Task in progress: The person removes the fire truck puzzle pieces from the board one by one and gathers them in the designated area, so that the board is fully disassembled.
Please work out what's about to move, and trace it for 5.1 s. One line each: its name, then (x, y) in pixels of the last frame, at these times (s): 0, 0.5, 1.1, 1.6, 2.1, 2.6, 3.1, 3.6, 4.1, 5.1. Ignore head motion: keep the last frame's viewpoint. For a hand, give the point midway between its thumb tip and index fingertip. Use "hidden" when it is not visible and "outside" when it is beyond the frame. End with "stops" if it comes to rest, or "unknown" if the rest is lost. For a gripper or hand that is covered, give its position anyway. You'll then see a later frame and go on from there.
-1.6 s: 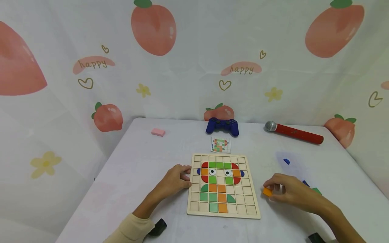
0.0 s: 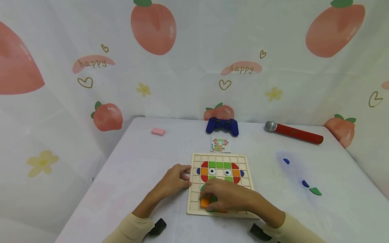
green quarter-circle puzzle piece: (315, 191) (315, 191) (315, 191) (315, 191) (315, 191) (315, 191) (315, 191) (315, 191) (316, 191) (296, 187)
right hand: (201, 207) (200, 210) (200, 209) (219, 197) (252, 187) (284, 184) (306, 186) (312, 191) (314, 191) (294, 189)

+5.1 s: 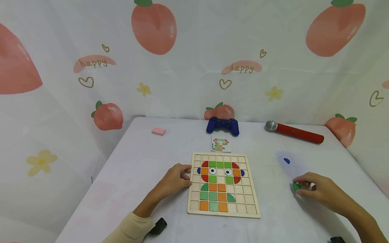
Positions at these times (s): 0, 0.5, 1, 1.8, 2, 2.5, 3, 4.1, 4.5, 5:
green quarter-circle puzzle piece: (296, 186) (261, 183) (229, 191) (200, 200) (196, 202) stops
right hand: (294, 188) (258, 187) (225, 193) (196, 205) (192, 208) (191, 209) (193, 207) (256, 179) (275, 170) (285, 163)

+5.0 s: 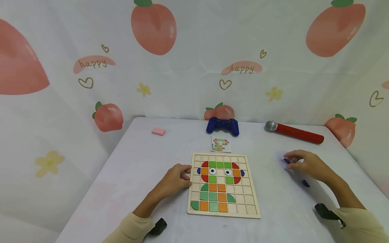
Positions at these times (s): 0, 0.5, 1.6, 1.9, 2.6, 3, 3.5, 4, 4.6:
blue semicircle puzzle piece: (287, 161) (287, 161) (286, 161) (281, 162) (252, 170) (234, 175) (214, 182) (201, 190) (195, 193)
right hand: (284, 164) (287, 163) (285, 165) (280, 166) (249, 174) (231, 178) (211, 186) (196, 195) (190, 198)

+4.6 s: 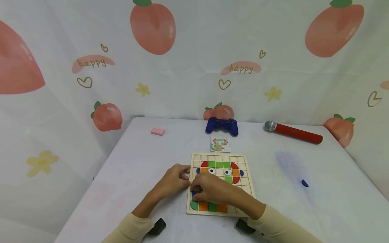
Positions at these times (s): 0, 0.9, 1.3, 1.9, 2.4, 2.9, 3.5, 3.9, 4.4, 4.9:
right hand: (189, 198) (190, 197) (203, 191) (242, 182) (277, 180) (300, 181) (304, 183) (303, 184) stops

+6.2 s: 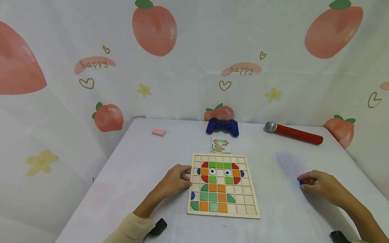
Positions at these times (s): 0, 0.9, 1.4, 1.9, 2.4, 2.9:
blue semicircle puzzle piece: (301, 182) (255, 176) (224, 180) (206, 182) (196, 185) (195, 186)
right hand: (298, 185) (252, 180) (220, 184) (201, 187) (191, 189) (190, 189)

